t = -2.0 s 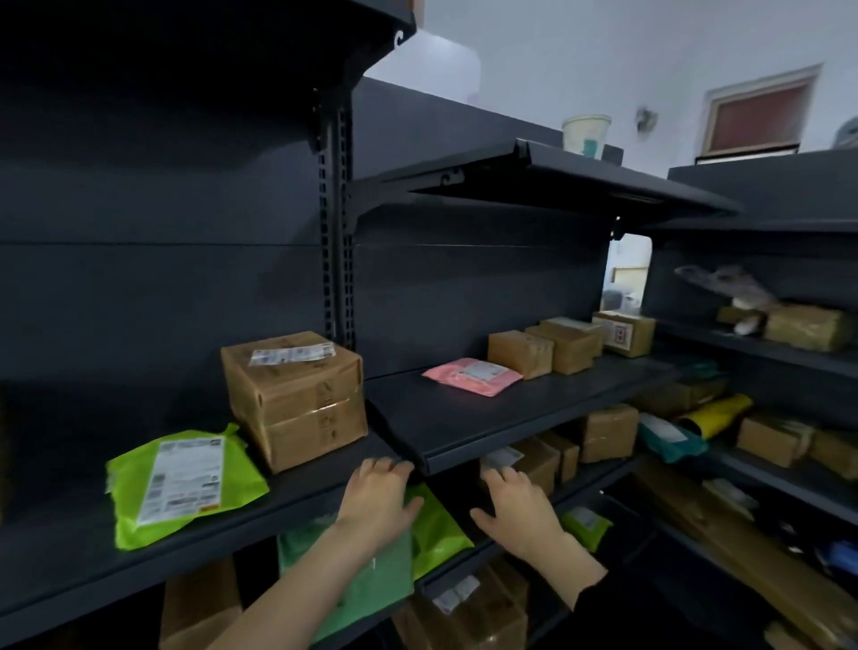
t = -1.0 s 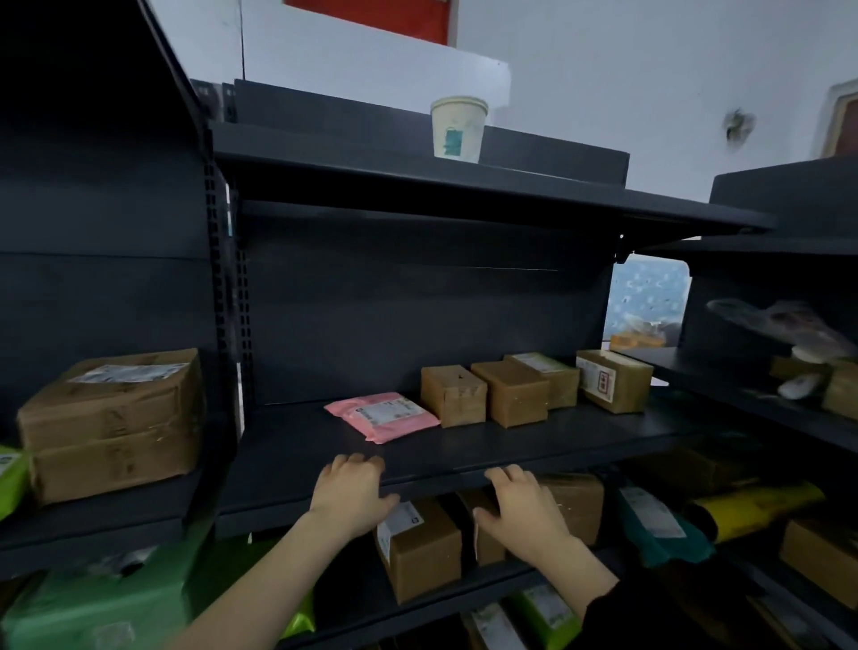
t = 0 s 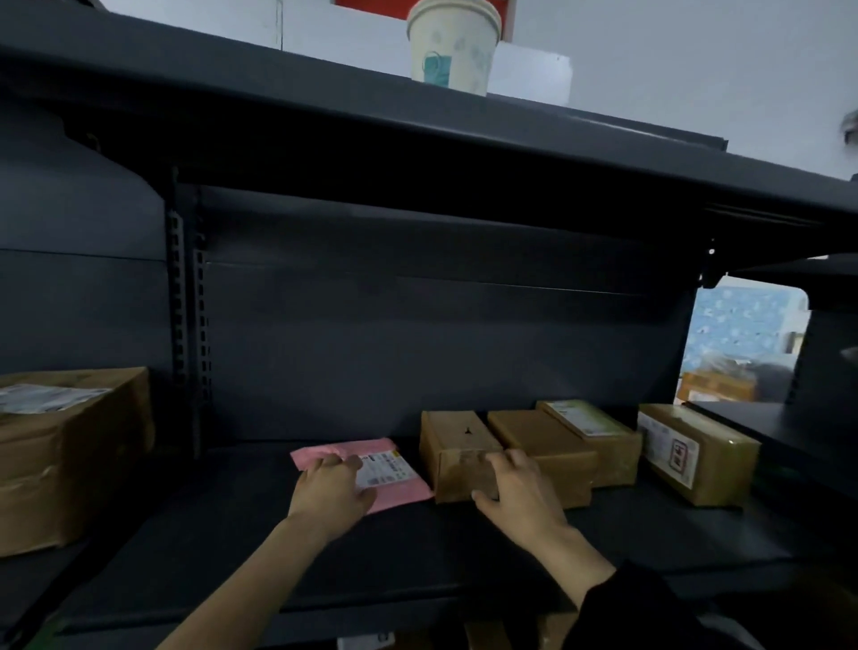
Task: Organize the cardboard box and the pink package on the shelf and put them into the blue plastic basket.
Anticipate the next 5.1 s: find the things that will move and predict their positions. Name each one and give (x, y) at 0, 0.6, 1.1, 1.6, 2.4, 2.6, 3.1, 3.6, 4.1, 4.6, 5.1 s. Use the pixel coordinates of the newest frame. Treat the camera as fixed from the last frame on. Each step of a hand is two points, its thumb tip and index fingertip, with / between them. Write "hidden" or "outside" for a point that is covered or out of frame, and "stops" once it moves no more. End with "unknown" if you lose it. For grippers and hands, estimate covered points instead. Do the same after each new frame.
flat pink mailer: (365, 473) (363, 477) (305, 486) (293, 487) stops
narrow cardboard box with red-stamped white label: (459, 453) (455, 451) (405, 462) (422, 467) (431, 439) (429, 432) (421, 441) (417, 442) (424, 452) (424, 463) (417, 468)
brown cardboard box with white barcode label: (543, 453) (543, 453) (543, 453) (543, 453) (543, 453) (543, 453) (537, 450) (503, 462) stops
left hand: (373, 485)/(358, 454) (358, 479)/(318, 484) (254, 487)/(253, 490) (352, 468)/(337, 454) (421, 445)/(395, 452) (438, 441)/(419, 444) (445, 462)/(382, 433) (443, 460)/(381, 438) (457, 448)/(390, 432) (457, 445)/(392, 438) (409, 439)/(394, 448)
right hand: (472, 484)/(486, 449) (429, 446)/(460, 421) (396, 453)/(423, 423) (460, 433)/(455, 443) (466, 432)/(465, 431) (473, 435)/(467, 429) (525, 460)/(556, 431) (542, 439)/(539, 462) (492, 439)/(521, 413) (547, 443)/(551, 456) (489, 455)/(525, 427)

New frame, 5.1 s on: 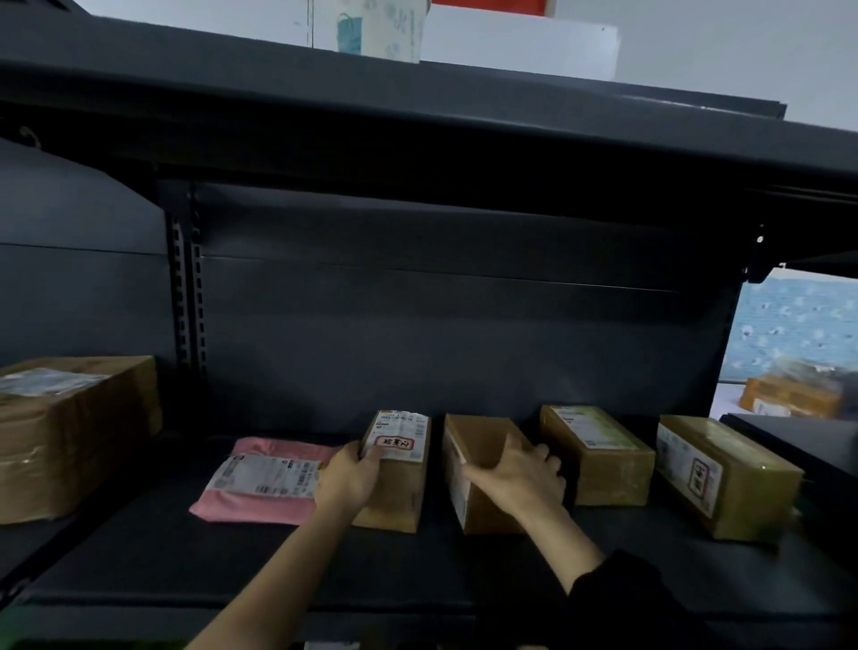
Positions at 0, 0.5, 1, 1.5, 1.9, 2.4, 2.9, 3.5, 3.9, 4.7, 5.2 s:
narrow cardboard box with red-stamped white label: (393, 469) (392, 467) (343, 439) (294, 420) (333, 388) (500, 386) (545, 455) (508, 445) (497, 432) (658, 438) (673, 448)
brown cardboard box with white barcode label: (488, 472) (461, 461) (409, 451) (380, 462) (391, 464) stops
cardboard box with yellow-green label: (598, 454) (598, 454) (598, 454) (598, 454) (598, 454) (598, 454) (608, 454) (587, 459) (567, 471) stops
taped cardboard box with red-stamped label: (728, 477) (728, 477) (728, 477) (728, 477) (728, 477) (728, 477) (728, 477) (728, 477) (728, 477) (716, 474) (709, 475)
left hand: (379, 439)/(369, 447) (386, 450)/(382, 447) (332, 434)/(321, 418) (281, 410)/(277, 397) (316, 394)/(309, 366) (497, 398)/(465, 358) (543, 451)/(504, 438) (504, 438)/(474, 430) (487, 430)/(465, 416) (638, 428)/(640, 412) (660, 437)/(642, 415)
right hand: (461, 462)/(511, 433) (489, 447)/(492, 447) (436, 440)/(432, 431) (414, 425)/(420, 418) (454, 451)/(475, 420) (598, 472)/(600, 435) (653, 464)/(656, 439) (606, 487)/(600, 443) (577, 488)/(575, 445) (746, 476)/(752, 451) (715, 450)/(715, 431)

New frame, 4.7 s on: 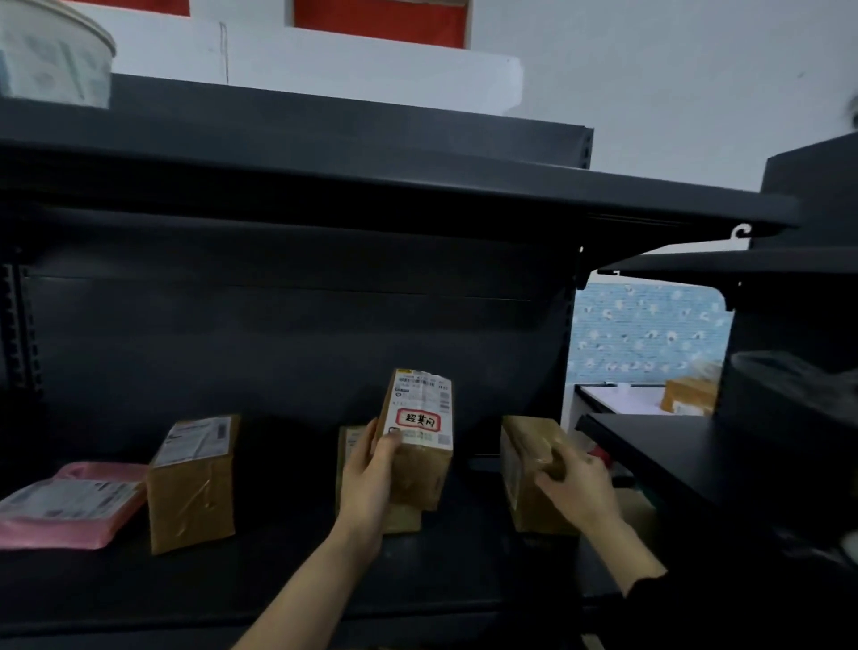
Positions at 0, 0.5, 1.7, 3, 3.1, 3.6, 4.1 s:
narrow cardboard box with red-stamped white label: (417, 437) (435, 446) (466, 457) (399, 494) (354, 502) outside hidden
taped cardboard box with red-stamped label: (539, 472) (531, 473) (540, 475) (485, 488) (449, 490) (103, 569) outside
left hand: (397, 428)/(405, 412) (417, 435)/(415, 416) (459, 478)/(446, 453) (402, 548)/(376, 493) (358, 556)/(326, 501) outside unknown
right hand: (536, 471)/(553, 447) (512, 447)/(524, 429) (579, 483)/(581, 471) (525, 542)/(536, 506) (483, 551)/(497, 510) outside/(119, 574) unknown

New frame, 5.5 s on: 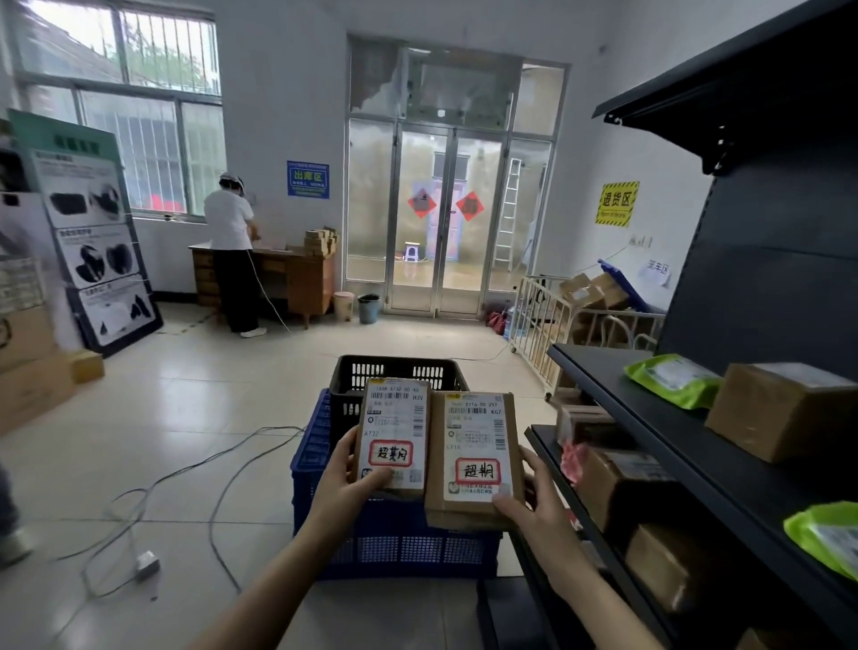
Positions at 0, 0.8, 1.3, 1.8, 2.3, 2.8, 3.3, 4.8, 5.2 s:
narrow cardboard box with red-stamped white label: (393, 437) (365, 369) (390, 336) (392, 335) (395, 351) (406, 383) (410, 396) stops
taped cardboard box with red-stamped label: (473, 457) (413, 374) (428, 338) (426, 334) (423, 350) (432, 383) (434, 398) (434, 410) (434, 410)
left hand: (397, 470)/(372, 425) (368, 386)/(353, 364) (395, 347)/(381, 333) (395, 344)/(383, 332) (395, 358)/(388, 350) (407, 389)/(398, 385) (412, 401)/(404, 398) (405, 390)/(401, 380) (410, 387)/(410, 375)
right hand: (490, 492)/(509, 447) (420, 384)/(434, 364) (435, 344)/(443, 331) (431, 337)/(439, 329) (428, 356)/(436, 349) (439, 388)/(445, 382) (439, 402)/(447, 397) (431, 394)/(442, 389) (436, 386)/(452, 379)

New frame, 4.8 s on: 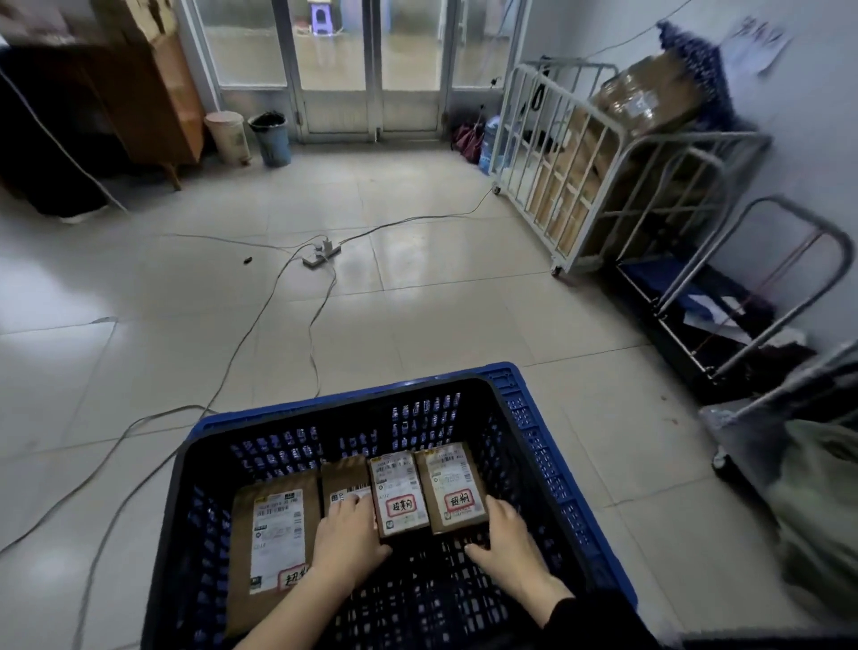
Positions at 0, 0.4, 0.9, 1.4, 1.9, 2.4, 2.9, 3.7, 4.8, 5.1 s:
left hand: (392, 535)/(372, 482) (417, 603)/(403, 522) outside/(568, 594) outside outside outside outside outside outside outside
right hand: (465, 539)/(481, 488) (507, 617)/(539, 547) outside outside unknown

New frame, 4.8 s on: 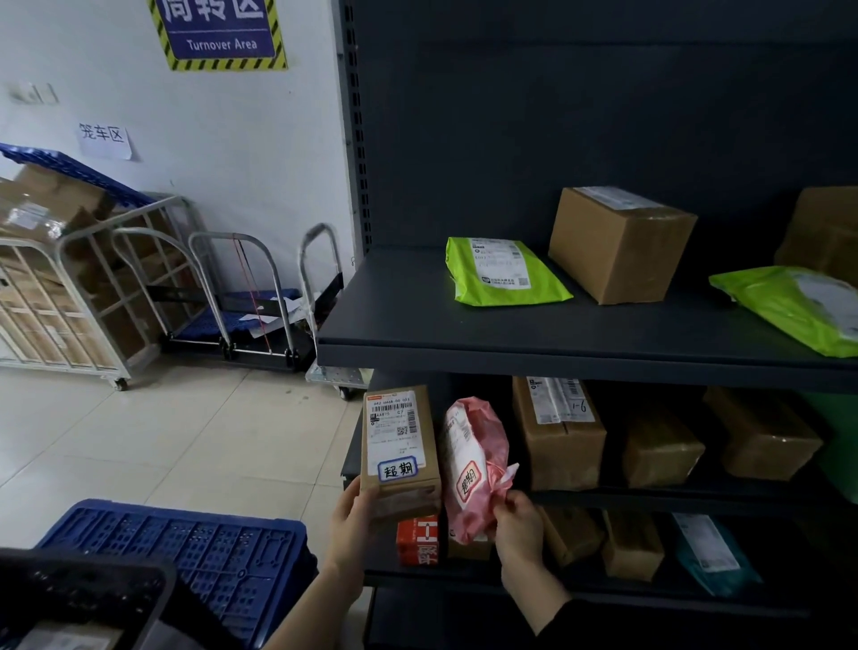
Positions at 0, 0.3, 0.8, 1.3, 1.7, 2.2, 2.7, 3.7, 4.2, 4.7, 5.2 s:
cardboard box with blue-stamped label: (399, 449) (399, 449) (397, 450) (386, 455) (383, 460) (427, 517) (379, 474) (375, 485) (374, 505) (372, 479) (333, 466)
pink mailer with red-stamped label: (476, 466) (475, 470) (467, 469) (478, 470) (498, 464) (530, 509) (486, 462) (481, 476) (480, 493) (452, 452) (438, 450)
left hand: (381, 478)/(388, 473) (389, 483)/(387, 464) (395, 480)/(384, 461) (372, 508)/(366, 471) (365, 552)/(353, 483) (430, 566)/(418, 508) (373, 511)/(403, 500) (396, 540)/(367, 509) (413, 564)/(362, 510) (371, 556)/(338, 497) (336, 529)/(343, 501)
right hand: (494, 497)/(486, 494) (475, 501)/(495, 454) (472, 460)/(478, 451) (504, 462)/(505, 460) (537, 485)/(543, 464) (470, 517)/(451, 469) (438, 521)/(441, 452) (431, 591)/(390, 484) (444, 587)/(388, 499) (492, 515)/(462, 444) (506, 460)/(506, 424)

